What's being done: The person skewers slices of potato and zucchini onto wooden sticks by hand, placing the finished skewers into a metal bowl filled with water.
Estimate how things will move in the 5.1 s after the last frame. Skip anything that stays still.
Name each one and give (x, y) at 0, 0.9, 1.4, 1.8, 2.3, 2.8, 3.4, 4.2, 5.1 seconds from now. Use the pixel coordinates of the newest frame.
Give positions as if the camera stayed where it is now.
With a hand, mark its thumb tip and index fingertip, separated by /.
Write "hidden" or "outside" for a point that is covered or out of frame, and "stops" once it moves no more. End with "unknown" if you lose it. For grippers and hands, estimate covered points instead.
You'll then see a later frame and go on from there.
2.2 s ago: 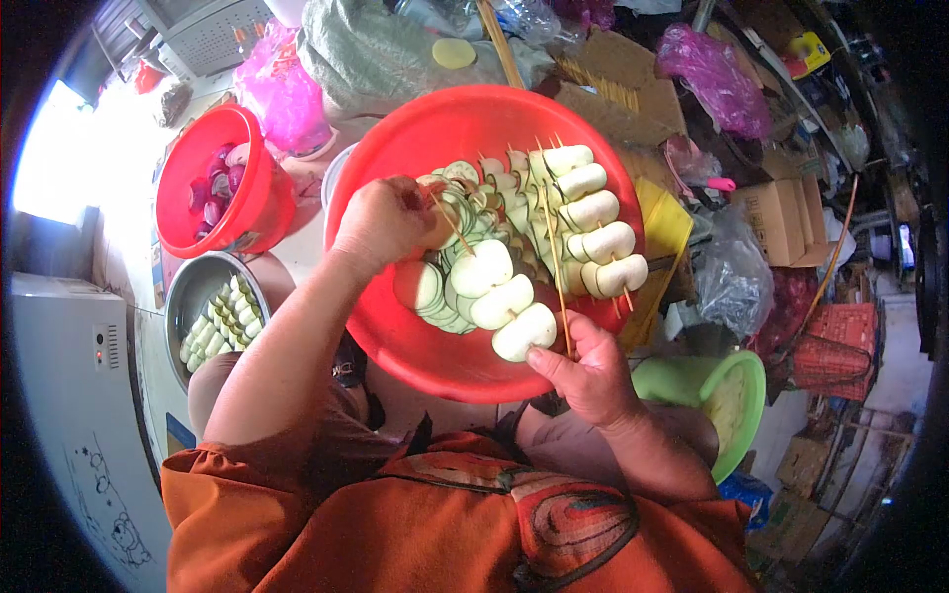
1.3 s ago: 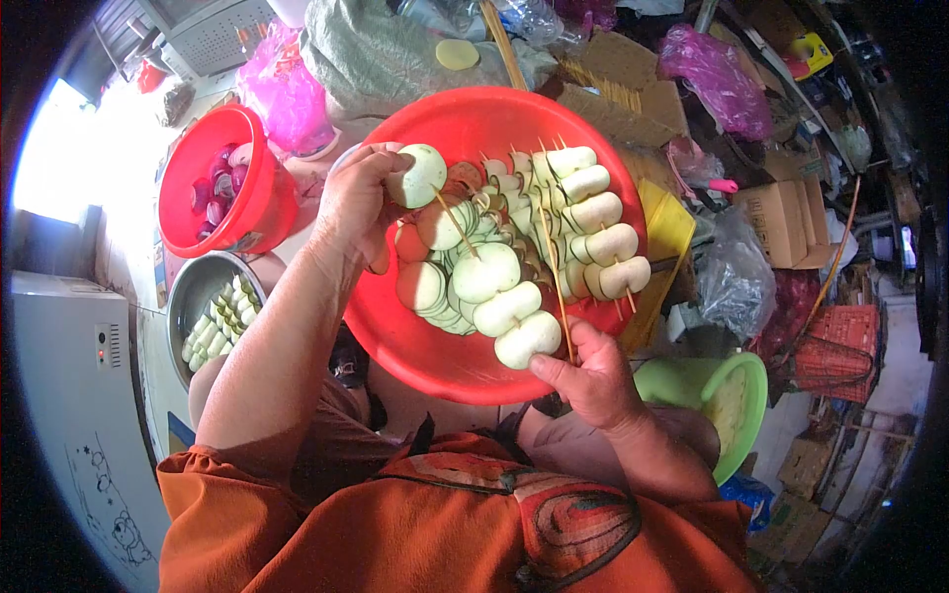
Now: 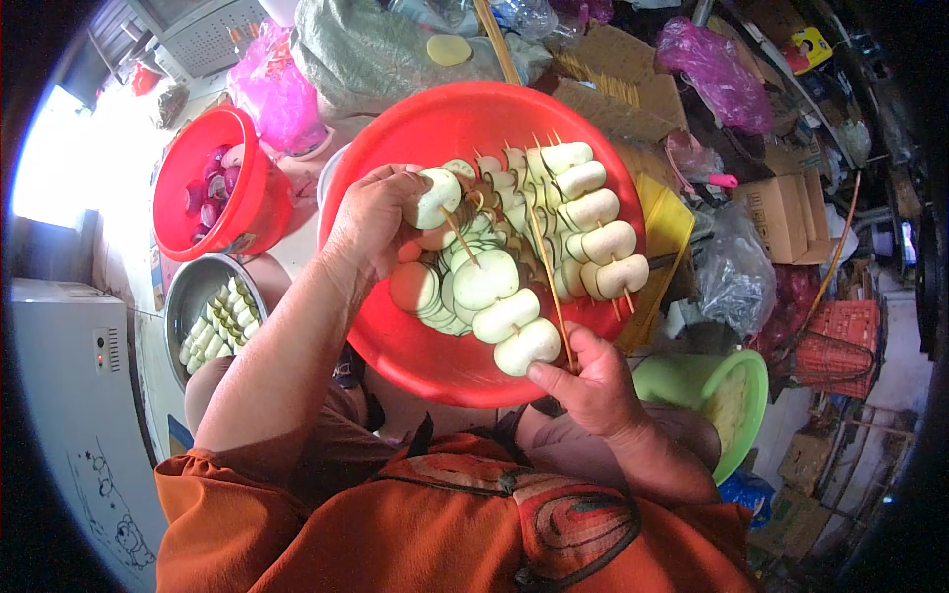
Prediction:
wooden skewer with zucchini slices: (500, 308) (497, 310) (496, 310) (496, 300) (488, 300) (497, 288) (518, 274) (482, 302) (487, 299)
thin wooden skewer: (552, 288) (531, 299) (530, 299) (542, 288) (541, 295) (557, 286) (578, 283) (539, 292) (542, 299)
round zucchini slice: (432, 197) (452, 213) (444, 215) (461, 228) (461, 243) (464, 235) (489, 219) (449, 254) (458, 259)
round zucchini slice: hidden hidden hidden hidden hidden hidden hidden (419, 224) (440, 231)
left hand: (426, 176)/(430, 174) (445, 193)/(453, 187) (438, 184)/(449, 181) (455, 196)/(468, 201) (460, 212)/(469, 218) (426, 214)/(432, 220) (425, 274)/(436, 255) (421, 248)/(416, 234) (435, 214)/(436, 208)
right hand: (534, 367)/(531, 341) (529, 373)/(528, 351) (529, 376)/(528, 350) (527, 372)/(525, 345) (523, 379)/(520, 349) (534, 363)/(531, 348) (552, 344)/(550, 332) (527, 373)/(519, 352) (535, 381)/(526, 357)

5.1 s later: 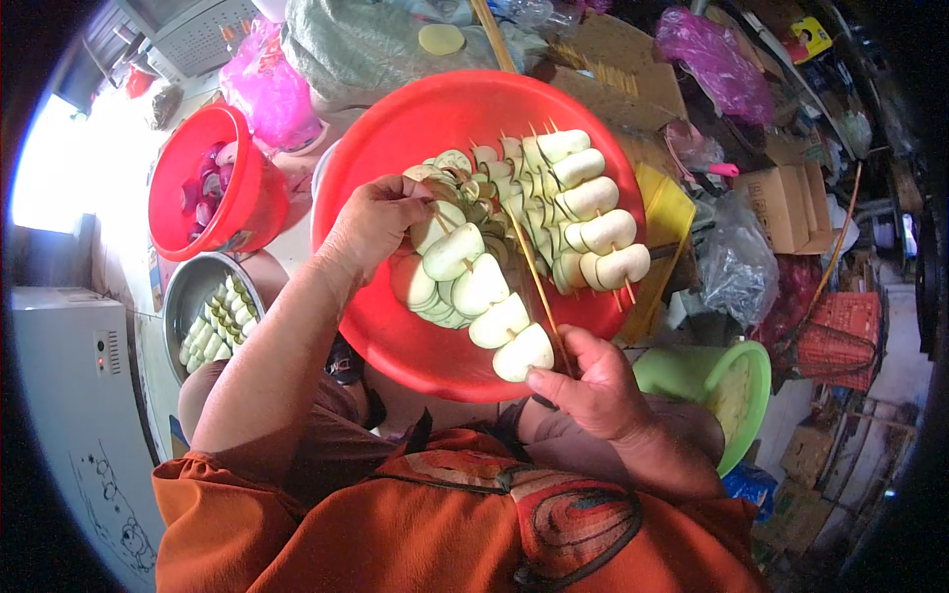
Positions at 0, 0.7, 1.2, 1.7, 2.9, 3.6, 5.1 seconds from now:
wooden skewer with zucchini slices: (483, 292) (475, 294) (476, 292) (527, 263) (473, 318) (444, 320) (461, 312)
thin wooden skewer: (540, 291) (536, 292) (553, 290) (600, 273) (552, 302) (531, 320) (545, 316)
round zucchini slice: (452, 251) (439, 251) (438, 249) (492, 206) (431, 271) (412, 271) (431, 269)
round zucchini slice: (434, 222) (414, 199) (399, 190) hidden hidden hidden hidden
round zucchini slice: hidden hidden hidden hidden (388, 202) (397, 222) (408, 222)
left hand: (429, 205)/(431, 200) (389, 174)/(397, 168) (375, 168)/(382, 161) (435, 255)/(428, 235) (364, 189)/(371, 177) (374, 195)/(395, 203) (447, 310)/(463, 265)
right hand: (534, 376)/(525, 350) (530, 378)/(521, 348) (540, 375)/(530, 351) (571, 350)/(566, 331) (533, 410)/(527, 390) (503, 425)/(501, 403) (512, 424)/(500, 393)

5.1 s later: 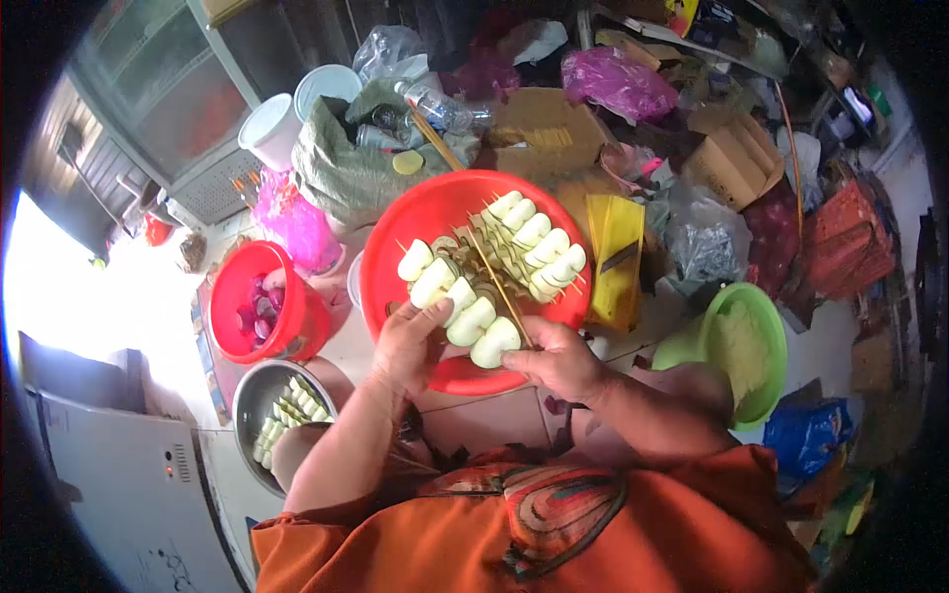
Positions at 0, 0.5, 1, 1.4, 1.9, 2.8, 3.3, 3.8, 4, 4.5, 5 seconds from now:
wooden skewer with zucchini slices: (455, 301) (463, 299) (478, 288) (484, 293) (551, 225) (535, 223) (529, 227) (516, 228) (486, 242) (203, 385) (282, 412)
thin wooden skewer: (500, 288) (506, 286) (521, 274) (524, 276) (592, 215) (574, 214) (561, 219) (558, 230) (541, 233) (424, 304) (397, 329)
bunch of zucchini skewers: (531, 237) (531, 237) (531, 237) (531, 237) (531, 237) (530, 242) (525, 241) (515, 237) (496, 242) (209, 382) (287, 411)
round zucchini slice: (433, 282) (438, 279) (456, 267) (464, 274) (534, 205) (517, 209) (513, 212) (500, 206) (466, 218) (182, 371) (270, 403)
round zucchini slice: (415, 261) (421, 256) (441, 244) (447, 253) (521, 183) (504, 195) (500, 196) (488, 183) (447, 191) (161, 354) (259, 395)
left hand: (446, 299)/(453, 283) (454, 301)/(460, 280) (504, 321)/(488, 283) (515, 328)/(495, 288) (477, 277)/(483, 277) (515, 232)/(526, 258) (530, 235)/(534, 256) (519, 241)/(531, 243) (503, 249)/(510, 234) (215, 391)/(213, 366) (286, 410)/(285, 408)
right hand: (505, 358)/(494, 345) (511, 354)/(500, 337) (526, 343)/(517, 328) (533, 343)/(525, 327) (584, 275)/(575, 270) (573, 258)/(572, 257) (565, 266)/(564, 265) (559, 286)/(553, 272) (539, 311)/(535, 294) (440, 389)/(434, 369) (415, 394)/(416, 382)

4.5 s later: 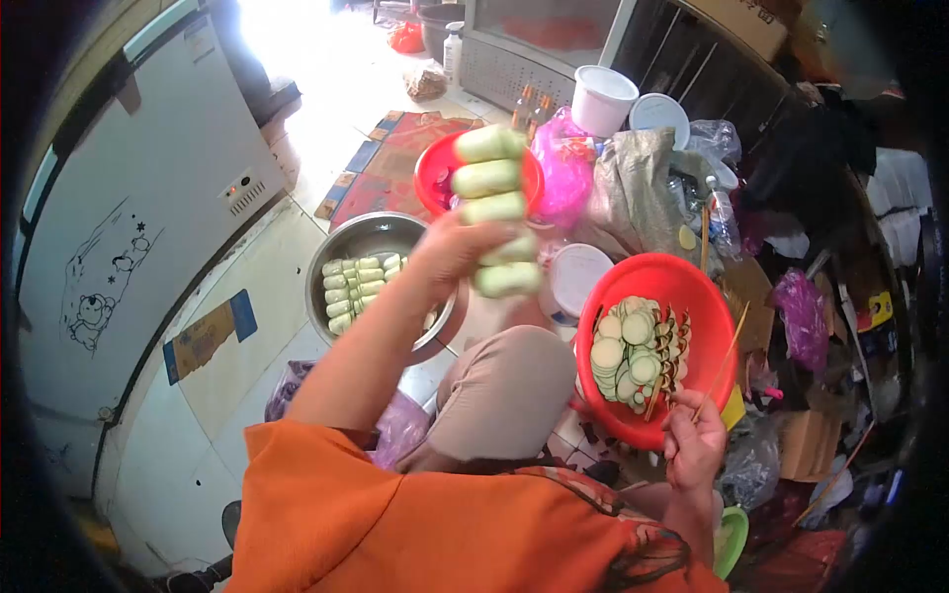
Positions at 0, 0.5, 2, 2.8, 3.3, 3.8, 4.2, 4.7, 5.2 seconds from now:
wooden skewer with zucchini slices: (494, 211) (412, 273) hidden hidden hidden hidden hidden hidden hidden
thin wooden skewer: (724, 360) (651, 344) (690, 357) (745, 360) (705, 329) (701, 326) (722, 324) (751, 335) (685, 337)
bunch of zucchini skewers: (500, 215) (416, 278) (424, 286) stops
bunch of zucchini skewers: (670, 351) (670, 351) (670, 351) (670, 351) (672, 350) (670, 353) (689, 347) (641, 221) (372, 278)
round zucchini slice: (488, 178) (410, 257) hidden hidden hidden hidden hidden hidden hidden
round zucchini slice: (488, 144) (409, 241) hidden hidden hidden hidden hidden hidden hidden
left hand: (513, 231)/(515, 210) (421, 278)/(415, 273) (432, 281)/(426, 257) (677, 345)/(672, 355) (683, 336)/(677, 341) (695, 339)/(685, 345) (709, 341)/(702, 336) (655, 200)/(663, 216) (375, 265)/(374, 261)
right hand: (677, 410)/(677, 395) (618, 393)/(620, 385) (666, 383)/(662, 378) (725, 383)/(722, 377) (687, 353)/(687, 352) (684, 348)/(683, 343) (706, 354)/(709, 340) (719, 368)/(717, 352) (656, 375)/(655, 364)

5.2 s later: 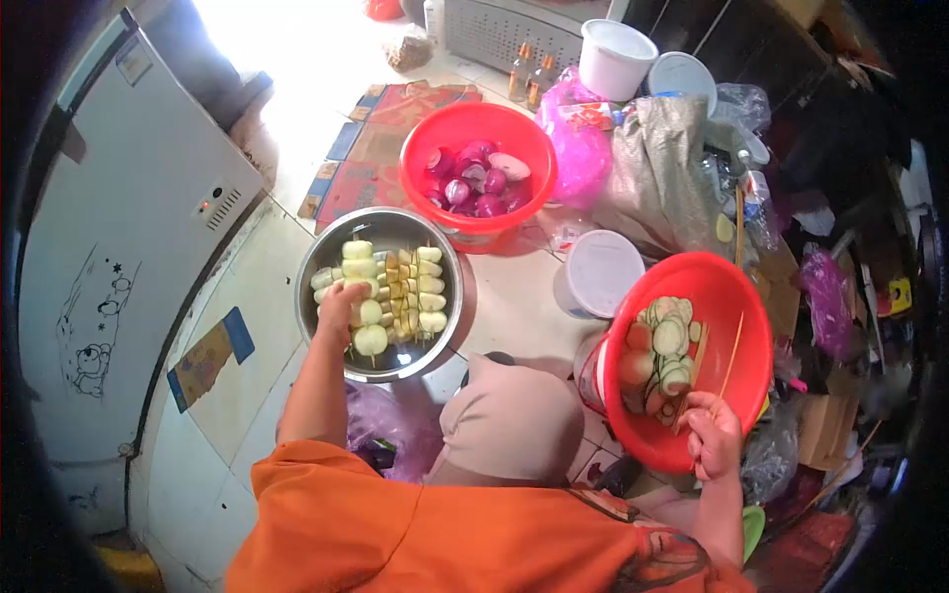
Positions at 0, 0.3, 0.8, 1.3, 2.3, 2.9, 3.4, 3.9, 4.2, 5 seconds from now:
thin wooden skewer: (728, 371) (693, 363) (675, 366) (661, 354) (750, 403) (744, 381) (714, 373) (712, 378) (715, 380) (713, 369)
round zucchini slice: hidden hidden hidden hidden hidden hidden (700, 311) (716, 336) (711, 335) (726, 338)
left hand: (364, 287)/(363, 278) (381, 293)/(363, 289) (404, 303)/(387, 275) (402, 301)/(384, 276) (707, 370)/(708, 360) (673, 332)/(665, 321) (700, 304)/(702, 299) (716, 315)/(717, 316) (714, 316)/(711, 315) (732, 317)/(726, 319)
right hand: (694, 415)/(693, 398) (663, 406)/(662, 393) (648, 407)/(648, 392) (639, 401)/(638, 387) (746, 437)/(736, 427) (742, 429)/(735, 425) (717, 426)/(710, 421) (713, 428)/(710, 420) (714, 431)/(711, 422) (711, 420)/(708, 418)

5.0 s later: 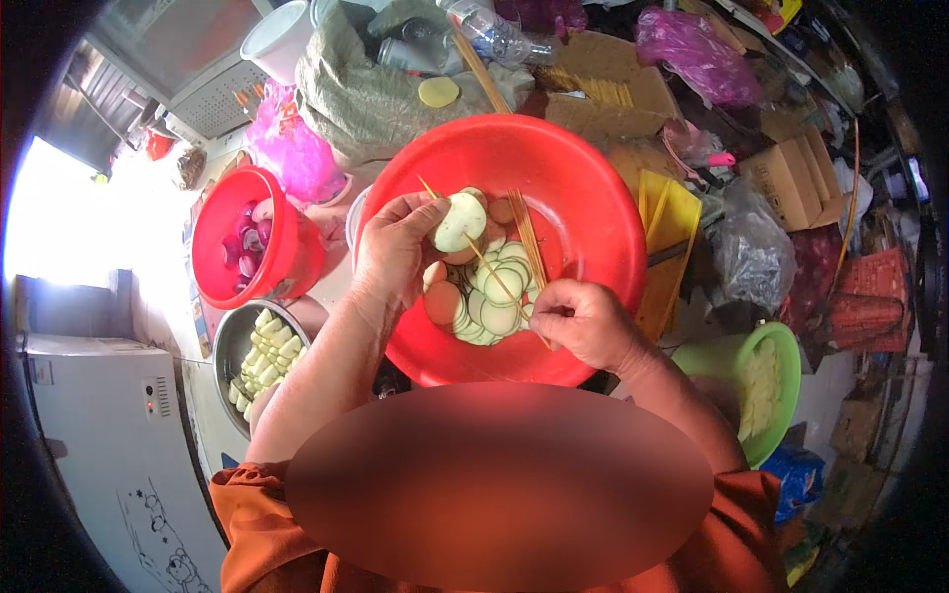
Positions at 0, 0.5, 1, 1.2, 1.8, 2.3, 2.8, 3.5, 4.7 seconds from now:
thin wooden skewer: (486, 262) (484, 239) (502, 234) (500, 237) (475, 262) (478, 269) (493, 246) (509, 245) (478, 276)
round zucchini slice: (460, 221) (475, 224) (531, 271) (528, 276) (522, 310) (521, 312) (527, 294) (538, 288) (521, 322)
round zucchini slice: hidden hidden hidden (456, 241) (402, 187) (419, 204) (499, 258) (512, 251) (487, 289)
round zucchini slice: hidden hidden hidden hidden hidden hidden hidden (464, 237) (393, 194)
left hand: (437, 197)/(444, 199) (453, 198)/(457, 202) (438, 219)/(434, 207) (445, 240)/(439, 223) (387, 182)/(386, 176) (395, 188)/(401, 183) (483, 228)/(496, 231) (452, 233)/(443, 222) (380, 184)/(378, 180)
right hand: (532, 323)/(532, 319) (535, 311)/(533, 301) (545, 301)/(540, 296) (544, 305)/(539, 300) (541, 339)/(530, 322) (539, 339)/(529, 322) (543, 321)/(533, 310) (553, 315)/(549, 310) (539, 349)/(528, 336)

